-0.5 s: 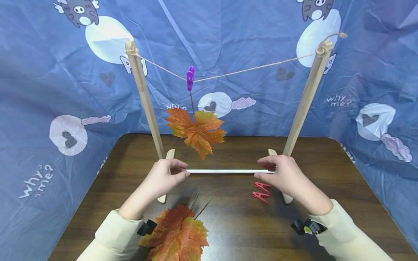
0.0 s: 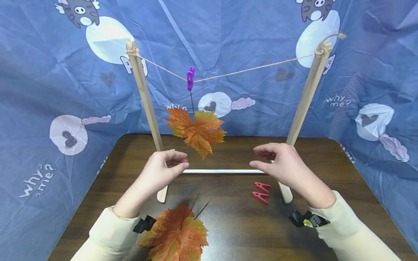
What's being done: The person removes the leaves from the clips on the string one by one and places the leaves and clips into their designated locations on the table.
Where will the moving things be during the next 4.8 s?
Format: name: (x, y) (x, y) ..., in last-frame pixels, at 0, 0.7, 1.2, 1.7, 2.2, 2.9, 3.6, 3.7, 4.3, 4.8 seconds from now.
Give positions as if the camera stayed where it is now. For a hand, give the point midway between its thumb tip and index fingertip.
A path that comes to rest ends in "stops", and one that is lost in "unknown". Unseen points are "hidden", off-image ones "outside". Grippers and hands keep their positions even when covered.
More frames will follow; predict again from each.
purple clothespin: (191, 78) (191, 78) (191, 78) (191, 78) (191, 78) (191, 80) (192, 79) (191, 80) (194, 74) (201, 54)
orange maple leaf: (197, 130) (197, 130) (197, 130) (197, 130) (197, 130) (200, 132) (200, 131) (200, 133) (199, 136) (198, 144)
left hand: (187, 160) (184, 143) (182, 128) (181, 116) (183, 101) (192, 99) (194, 104) (194, 104) (194, 107) (195, 114)
right hand: (249, 156) (237, 130) (223, 112) (213, 92) (195, 74) (184, 81) (186, 81) (185, 80) (189, 68) (199, 47)

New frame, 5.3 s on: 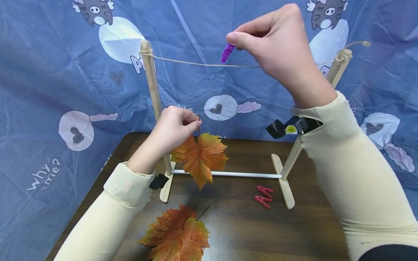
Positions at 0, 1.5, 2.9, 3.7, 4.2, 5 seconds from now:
purple clothespin: (228, 52) (258, 120) (255, 179) (258, 200) (259, 207) (260, 210)
orange maple leaf: (200, 156) (189, 185) (179, 222) (184, 234) (189, 240) (191, 244)
left hand: (199, 126) (193, 151) (196, 181) (201, 199) (207, 209) (210, 215)
right hand: (227, 43) (252, 122) (252, 179) (257, 199) (258, 206) (260, 209)

